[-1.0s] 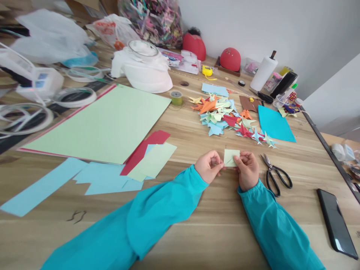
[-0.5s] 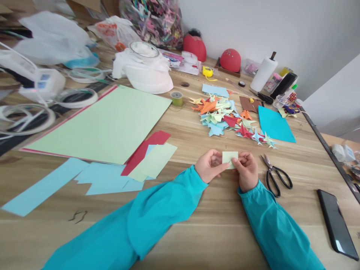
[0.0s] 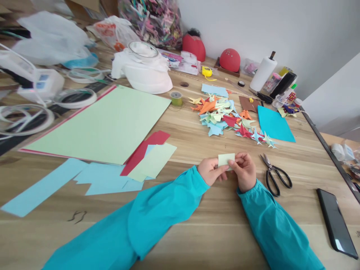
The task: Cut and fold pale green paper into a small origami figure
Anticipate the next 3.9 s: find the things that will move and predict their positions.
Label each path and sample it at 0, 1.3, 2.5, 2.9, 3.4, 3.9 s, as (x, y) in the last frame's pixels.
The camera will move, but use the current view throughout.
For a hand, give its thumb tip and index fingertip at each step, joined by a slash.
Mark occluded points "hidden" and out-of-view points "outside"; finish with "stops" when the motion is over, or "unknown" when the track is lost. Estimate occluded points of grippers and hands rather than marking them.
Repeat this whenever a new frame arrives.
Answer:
small folded pale green paper: (227, 160) (227, 162) (229, 161) (231, 158) (232, 159) (234, 157)
left hand: (231, 167)/(229, 172) (232, 167)/(228, 171) (226, 170)/(232, 169) (220, 168)/(230, 164) (229, 166)/(224, 169) (226, 164)/(225, 168)
right hand: (229, 161)/(236, 158) (229, 163)/(231, 171) (231, 161)/(233, 172) (233, 159)/(234, 169) (234, 159)/(234, 167) (237, 157)/(236, 165)

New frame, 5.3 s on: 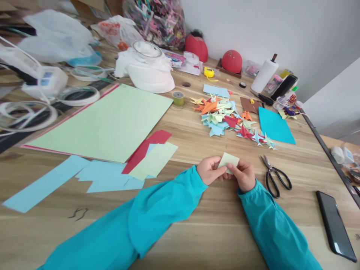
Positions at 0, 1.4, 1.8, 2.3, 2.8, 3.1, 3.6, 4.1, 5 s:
left hand: (233, 168)/(229, 169) (225, 154)/(223, 153) (225, 155)/(224, 153) (225, 156)/(224, 155) (227, 160)/(227, 158) (226, 157)/(225, 156) (223, 154)/(224, 157) (226, 156)/(225, 157) (227, 159)/(226, 161)
right hand: (228, 165)/(228, 170) (229, 165)/(234, 153) (230, 165)/(233, 153) (228, 167)/(231, 164) (226, 165)/(228, 164) (227, 164)/(231, 161) (227, 167)/(225, 161) (228, 167)/(225, 159) (225, 165)/(226, 164)

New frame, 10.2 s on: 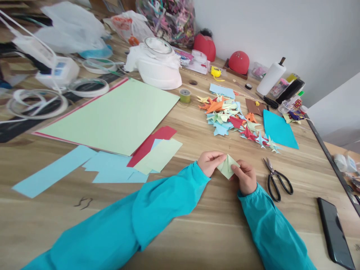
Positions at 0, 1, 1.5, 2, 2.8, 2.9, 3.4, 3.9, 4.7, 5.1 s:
small folded pale green paper: (228, 166) (227, 170) (225, 172) (225, 173) (227, 169) (228, 169) (228, 171) (226, 180) stops
left hand: (230, 157)/(229, 159) (232, 163)/(229, 165) (234, 166)/(229, 169) (232, 161)/(227, 168) (232, 160)/(229, 164) (233, 161)/(230, 165) (234, 165)/(229, 168) (235, 175)/(229, 177) (232, 177)/(234, 176) (232, 176)/(230, 177)

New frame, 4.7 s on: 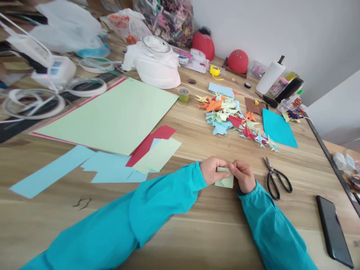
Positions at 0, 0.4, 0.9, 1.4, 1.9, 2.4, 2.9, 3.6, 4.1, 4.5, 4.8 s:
small folded pale green paper: (224, 178) (225, 177) (227, 173) (227, 173) (229, 164) (226, 162) (230, 158) (232, 160) (231, 159) (230, 157) (229, 156)
left hand: (231, 175)/(233, 174) (231, 175)/(229, 176) (233, 176)/(233, 170) (233, 177)/(233, 169) (233, 165)/(230, 149) (229, 158)/(226, 150) (231, 162)/(228, 155) (232, 165)/(228, 158) (231, 161)/(228, 155) (230, 157)/(226, 152) (229, 156)/(224, 151)
right hand: (230, 164)/(232, 175) (235, 161)/(232, 174) (233, 162)/(235, 172) (232, 163)/(233, 174) (235, 159)/(234, 168) (226, 166)/(226, 171) (229, 163)/(227, 166) (228, 165)/(226, 168) (229, 165)/(226, 168) (229, 165)/(224, 167) (231, 167)/(226, 164)

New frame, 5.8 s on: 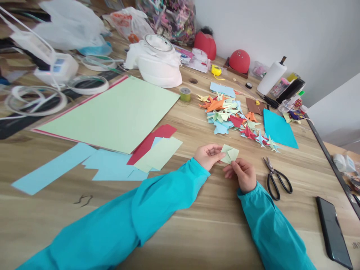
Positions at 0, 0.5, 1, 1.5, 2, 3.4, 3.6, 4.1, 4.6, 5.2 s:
small folded pale green paper: (229, 154) (227, 157) (227, 161) (226, 165) (226, 168) (230, 161) (231, 162) (233, 161) (232, 158) (230, 157)
left hand: (229, 154)/(224, 149) (231, 157)/(226, 152) (233, 162)/(228, 157) (232, 162)/(228, 160) (233, 166)/(228, 163) (232, 167)/(230, 153) (233, 167)/(230, 154) (231, 163)/(232, 151) (232, 161)/(228, 150) (231, 160)/(226, 152)

